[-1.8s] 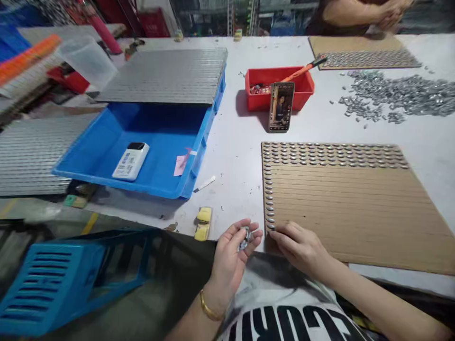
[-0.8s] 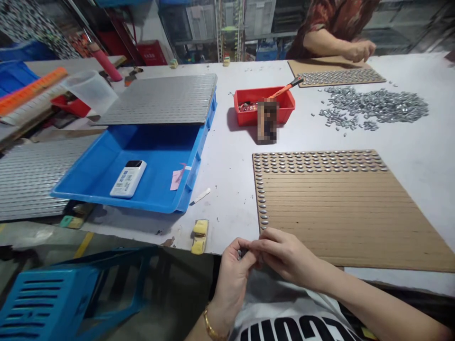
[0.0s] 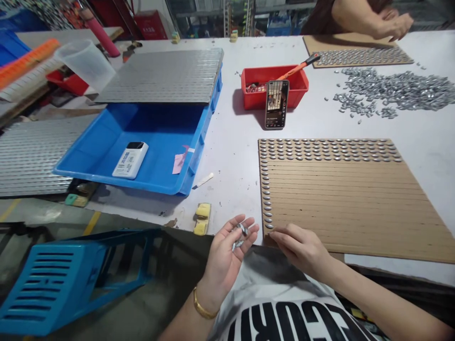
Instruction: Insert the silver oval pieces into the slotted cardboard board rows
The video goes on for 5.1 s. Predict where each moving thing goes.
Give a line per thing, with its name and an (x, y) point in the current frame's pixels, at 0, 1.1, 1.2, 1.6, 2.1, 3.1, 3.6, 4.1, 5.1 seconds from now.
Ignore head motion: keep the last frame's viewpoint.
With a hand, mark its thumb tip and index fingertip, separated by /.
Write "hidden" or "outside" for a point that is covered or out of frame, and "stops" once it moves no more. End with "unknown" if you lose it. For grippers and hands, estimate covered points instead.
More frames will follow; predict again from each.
handful of silver oval pieces: (240, 237) (254, 242) (254, 243) (252, 246) (238, 240) (251, 240) (244, 206) (237, 176) (250, 169)
silver oval piece: hidden hidden hidden hidden hidden hidden (269, 190) (288, 167) (270, 158)
left hand: (242, 227)/(241, 218) (255, 233)/(255, 226) (257, 232)/(259, 231) (254, 233)/(256, 230) (243, 231)/(240, 227) (260, 237)/(259, 231) (270, 197)/(276, 196) (240, 169)/(241, 164) (260, 166)/(258, 164)
right hand: (282, 240)/(272, 237) (264, 234)/(258, 236) (268, 234)/(261, 236) (278, 241)/(268, 240) (285, 243)/(276, 242) (281, 241)/(269, 236) (281, 201)/(269, 193) (294, 172)/(289, 172) (275, 161)/(270, 165)

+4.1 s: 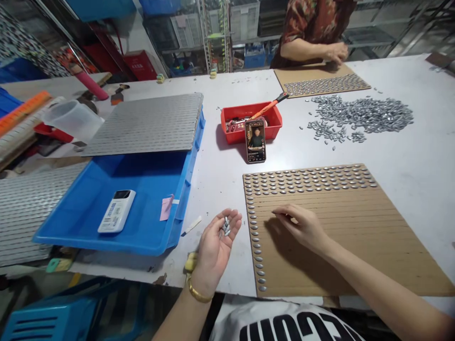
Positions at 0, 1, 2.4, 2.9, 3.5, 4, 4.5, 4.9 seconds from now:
handful of silver oval pieces: (225, 227) (238, 218) (242, 215) (236, 213) (242, 221) (231, 214) (222, 208) (231, 210)
silver oval piece: (274, 212) (258, 197) stops
silver oval piece: hidden hidden hidden hidden hidden (249, 209) (261, 207) (259, 207)
left hand: (228, 220)/(229, 213) (247, 215)/(245, 210) (251, 208)/(250, 209) (239, 207)/(238, 203) (246, 210)/(248, 205) (250, 212)/(251, 214) (224, 201)/(224, 195) (231, 201)/(233, 200)
right hand: (281, 217)/(275, 216) (263, 200)/(259, 203) (264, 210)/(261, 211) (264, 205)/(258, 206) (253, 214)/(245, 206) (255, 213)/(248, 212) (269, 209)/(263, 211) (267, 209)/(259, 211)

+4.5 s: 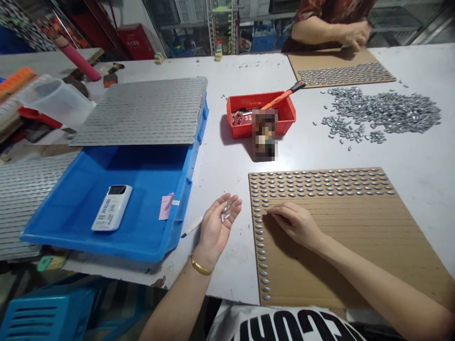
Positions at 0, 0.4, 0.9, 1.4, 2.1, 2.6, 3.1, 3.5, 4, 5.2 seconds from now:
handful of silver oval pieces: (226, 211) (236, 214) (244, 223) (243, 225) (227, 213) (236, 213) (240, 218) (243, 222) (240, 218) hidden
left hand: (229, 204)/(228, 196) (237, 204)/(238, 203) (238, 205)/(248, 205) (243, 208)/(252, 206) (231, 205)/(231, 199) (238, 207)/(237, 203) (252, 212)/(251, 213) (250, 213)/(251, 212) (246, 210)/(247, 206) (242, 209)/(240, 206)
right hand: (277, 214)/(270, 215) (274, 213)/(265, 214) (263, 218)/(253, 211) (257, 228)/(247, 226) (278, 219)/(268, 218) (274, 219)/(265, 217) (268, 222)/(261, 219) (270, 220)/(263, 218) (277, 225)/(267, 224) (280, 225)/(272, 225)

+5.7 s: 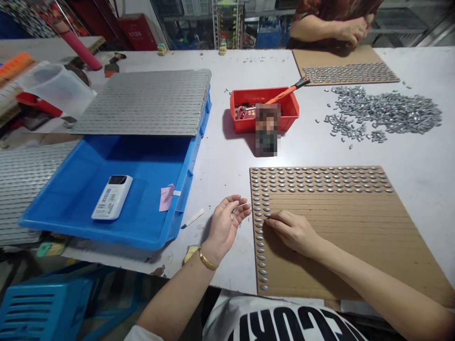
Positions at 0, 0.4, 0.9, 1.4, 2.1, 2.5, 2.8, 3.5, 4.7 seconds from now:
handful of silver oval pieces: (233, 215) (233, 217) (233, 218) hidden hidden hidden hidden (234, 219) (269, 277)
left hand: (240, 203)/(239, 199) (241, 204)/(239, 199) (242, 203)/(241, 199) (241, 203)/(240, 199) (242, 203)/(240, 199) (241, 203)/(240, 199) (242, 204)/(240, 200) (241, 206)/(239, 202) (271, 253)/(277, 247)
right hand: (277, 224)/(268, 224) (276, 225)/(265, 221) (278, 216)/(270, 211) (269, 214)/(261, 210) (271, 218)/(263, 216) (272, 218)/(264, 217) (272, 219)/(263, 218) (273, 220)/(263, 218) (286, 266)/(275, 263)

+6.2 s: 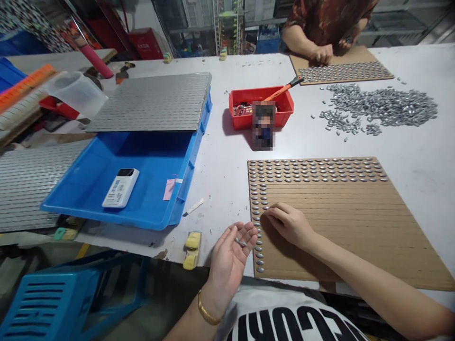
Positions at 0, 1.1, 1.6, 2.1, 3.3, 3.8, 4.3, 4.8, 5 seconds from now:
handful of silver oval pieces: (241, 242) (251, 242) (252, 244) (260, 247) (244, 231) (251, 231) hidden hidden hidden
silver oval piece: hidden hidden hidden hidden hidden (252, 229) (255, 227) (275, 222) (269, 225)
left hand: (238, 228)/(240, 225) (241, 223)/(253, 223) (240, 223)/(254, 222) (255, 228)/(267, 227) (241, 229)/(240, 228) (248, 228)/(251, 229) (256, 229)/(261, 229) (246, 232)/(246, 228) (244, 232)/(243, 227)
right hand: (272, 215)/(265, 216) (272, 219)/(263, 215) (273, 220)/(264, 213) (269, 239)/(263, 242) (274, 223)/(265, 222) (270, 235)/(260, 229) (265, 231)/(256, 228) (283, 228)/(273, 224) (276, 228)/(270, 231)

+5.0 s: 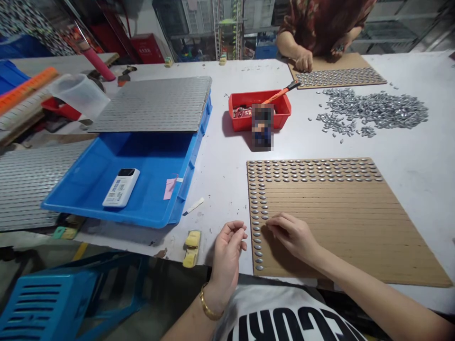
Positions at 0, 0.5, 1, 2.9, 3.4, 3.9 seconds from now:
right hand: (275, 227)/(269, 229) (270, 224)/(267, 228) (290, 237)/(281, 226) (321, 105)/(330, 100) (327, 107)/(331, 103) (349, 94)/(348, 98)

